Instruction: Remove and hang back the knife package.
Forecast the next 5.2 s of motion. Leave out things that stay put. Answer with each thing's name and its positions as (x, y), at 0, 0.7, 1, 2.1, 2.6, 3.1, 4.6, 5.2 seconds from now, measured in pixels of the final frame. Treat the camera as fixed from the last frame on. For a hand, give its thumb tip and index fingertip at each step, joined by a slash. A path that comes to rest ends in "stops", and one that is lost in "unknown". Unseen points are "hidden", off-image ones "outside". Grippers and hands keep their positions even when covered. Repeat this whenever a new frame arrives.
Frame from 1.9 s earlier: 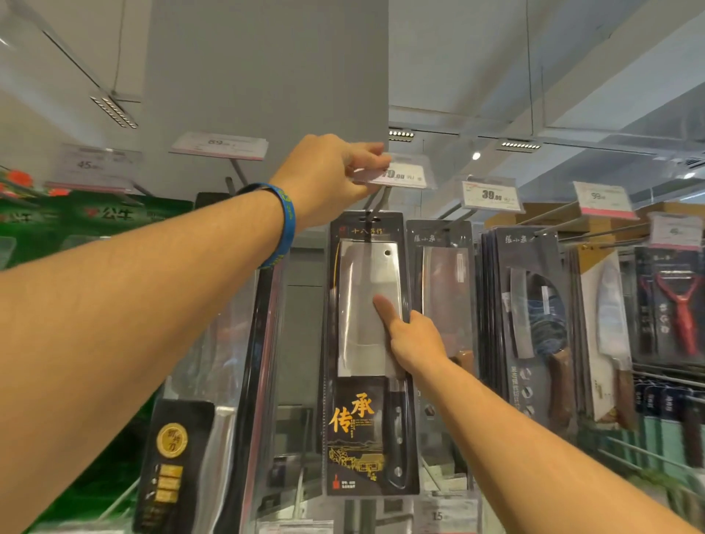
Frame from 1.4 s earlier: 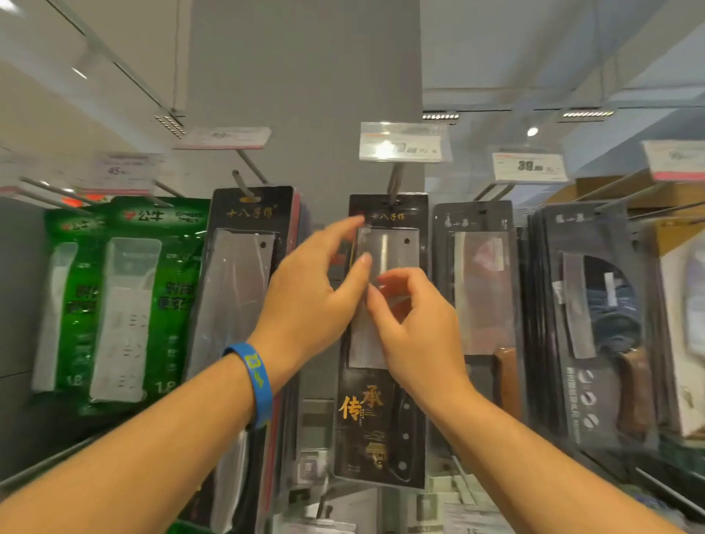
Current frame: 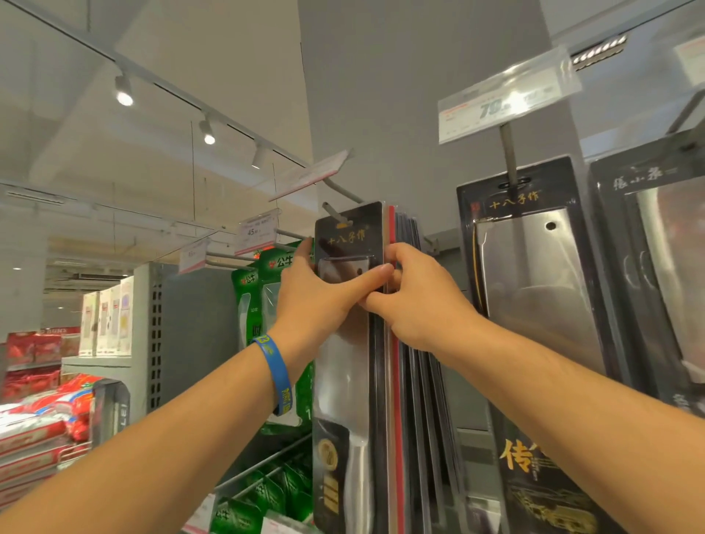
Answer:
black package of steel-handled cleaver: (347, 374) (339, 390) (335, 381) (339, 385) (342, 380) (331, 380) stops
left hand: (391, 272)/(341, 239) (270, 254)/(342, 285) (268, 263)/(328, 287) (300, 264)/(337, 278) (268, 270)/(335, 290) (285, 266)/(345, 301) (286, 258)/(333, 284) (279, 259)/(343, 290)
right hand: (363, 293)/(378, 243) (406, 291)/(408, 295) (399, 297)/(398, 291) (384, 290)/(393, 288) (418, 279)/(414, 282) (415, 278)/(399, 295) (396, 279)/(389, 270) (410, 283)/(406, 270)

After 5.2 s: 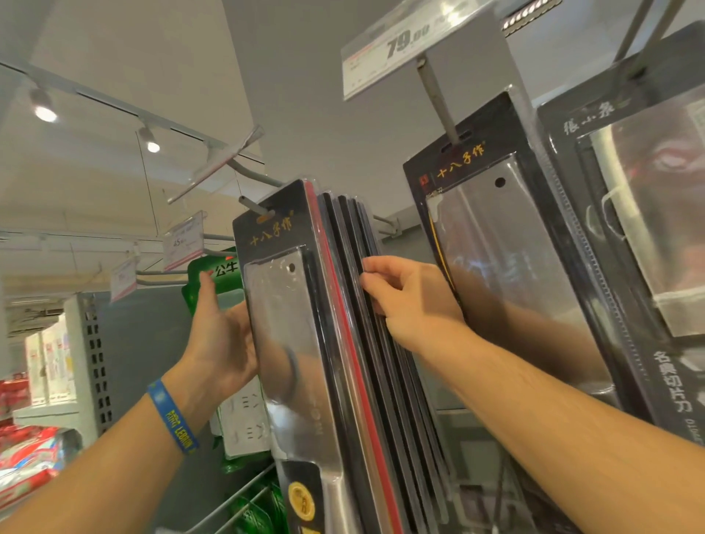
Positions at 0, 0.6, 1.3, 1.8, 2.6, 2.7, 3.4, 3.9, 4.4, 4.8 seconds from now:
black cleaver package with gold characters: (515, 319) (515, 319) (515, 319) (515, 319) (515, 319) (515, 319) (512, 335) (539, 332) (519, 351) (516, 343)
black package of steel-handled cleaver: (292, 391) (285, 398) (296, 399) (288, 399) (291, 410) (321, 396) stops
left hand: (209, 270)/(291, 293) (220, 263)/(291, 294) (350, 310)/(228, 226) (348, 312)/(252, 235) (341, 315)/(280, 257) (337, 310)/(317, 264) (463, 272)/(456, 262) (471, 282)/(470, 268) (350, 275)/(425, 284) (345, 262)/(456, 289)
right hand: (362, 274)/(358, 260) (376, 264)/(367, 252) (367, 271)/(355, 267) (406, 258)/(392, 255) (393, 285)/(389, 281) (409, 286)/(396, 266) (506, 285)/(564, 201) (513, 290)/(575, 176) (636, 195)/(583, 172) (624, 197)/(551, 195)

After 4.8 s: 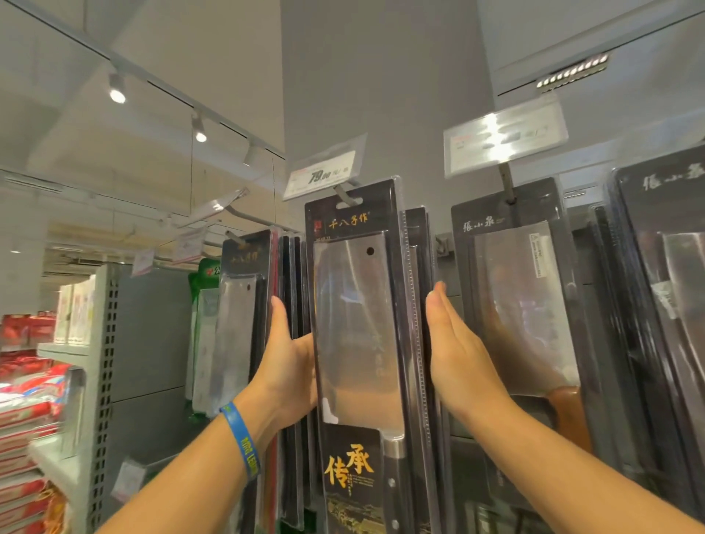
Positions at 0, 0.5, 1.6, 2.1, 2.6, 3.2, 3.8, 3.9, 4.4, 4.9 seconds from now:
black cleaver package with gold characters: (361, 369) (352, 372) (361, 365) (360, 374) (354, 364) (343, 381) hidden hidden hidden hidden
left hand: (276, 292)/(359, 325) (268, 300)/(348, 321) (432, 374)/(335, 279) (428, 377)/(332, 288) (428, 380)/(325, 290) (544, 410)/(561, 415) outside outside outside outside
right hand: (435, 293)/(435, 273) (424, 306)/(434, 270) (412, 291)/(389, 292) (411, 292)/(390, 287) (417, 293)/(402, 287) (593, 333)/(572, 349) outside outside outside outside

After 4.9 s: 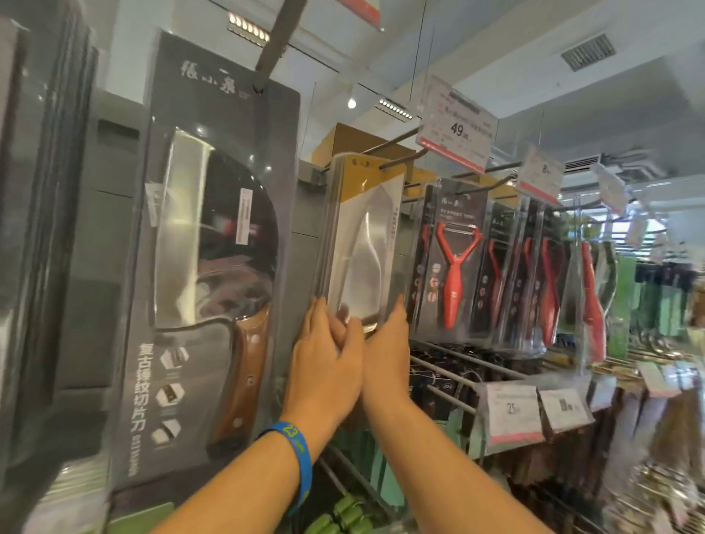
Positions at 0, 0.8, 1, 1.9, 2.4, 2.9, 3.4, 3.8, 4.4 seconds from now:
yellow and white knife package: (361, 288) (375, 288) (371, 287) (385, 306) (385, 301) (390, 303) (395, 303) (397, 304) (395, 310)
left hand: (353, 316)/(321, 291) (330, 321)/(336, 322) (330, 318)/(344, 318) (366, 324)/(382, 334) (328, 308)/(334, 296) (325, 313)/(324, 300) (324, 315)/(325, 296) (344, 301)/(333, 291) (331, 299)/(320, 280)
right hand: (330, 309)/(391, 290) (316, 341)/(374, 311) (319, 346)/(361, 305) (372, 214)/(413, 221) (368, 220)/(406, 221) (451, 211)/(408, 238) (434, 218)/(391, 251) (414, 202)/(404, 239) (405, 213)/(402, 254)

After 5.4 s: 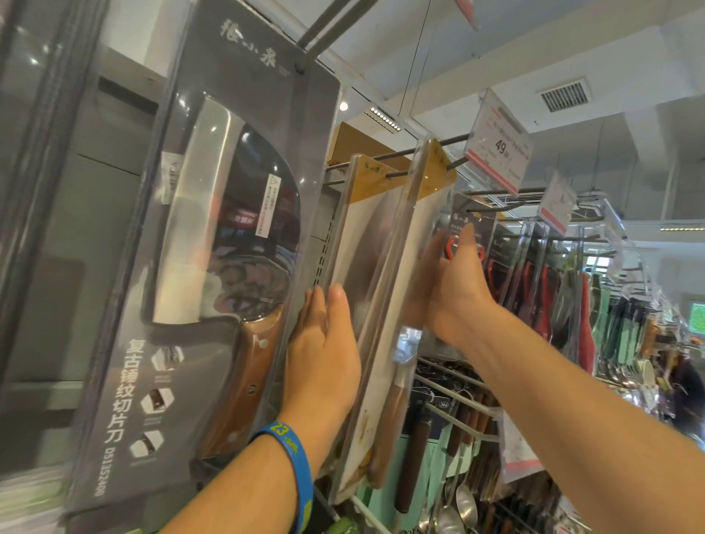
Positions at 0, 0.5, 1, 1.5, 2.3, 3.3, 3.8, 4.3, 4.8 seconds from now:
yellow and white knife package: (405, 319) (406, 319) (400, 324) (396, 322) (408, 320) (409, 327) (419, 325) (449, 331) (480, 310)
left hand: (331, 285)/(320, 279) (327, 277)/(347, 289) (320, 266)/(312, 273) (314, 252)/(338, 286) (409, 303)/(329, 262) (356, 311)/(329, 278) (376, 322)/(333, 284) (403, 325)/(342, 273) (133, 370)/(177, 390)
right hand: (471, 221)/(397, 248) (474, 210)/(404, 240) (470, 218)/(402, 247) (460, 216)/(389, 241) (448, 219)/(437, 229) (363, 273)/(458, 223) (379, 298)/(443, 253) (425, 303)/(432, 271) (223, 350)/(198, 363)

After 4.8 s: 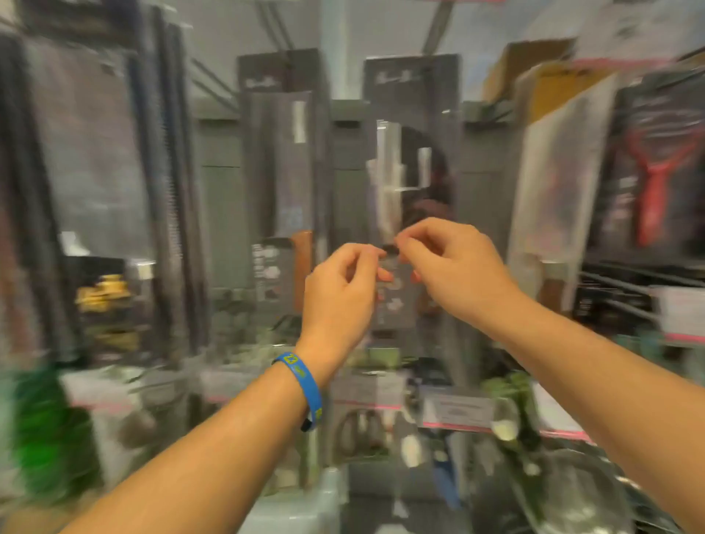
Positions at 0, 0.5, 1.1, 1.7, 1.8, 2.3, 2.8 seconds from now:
black cleaver package with gold characters: (94, 187) (94, 187) (111, 188) (38, 195) stops
left hand: (372, 250)/(388, 259) (64, 274)/(85, 276) (96, 265)/(88, 239) outside outside outside outside
right hand: (402, 242)/(393, 248) (150, 292)/(185, 252) (88, 281)/(194, 231) outside/(12, 254) outside/(17, 253) outside/(68, 258) outside/(38, 267)

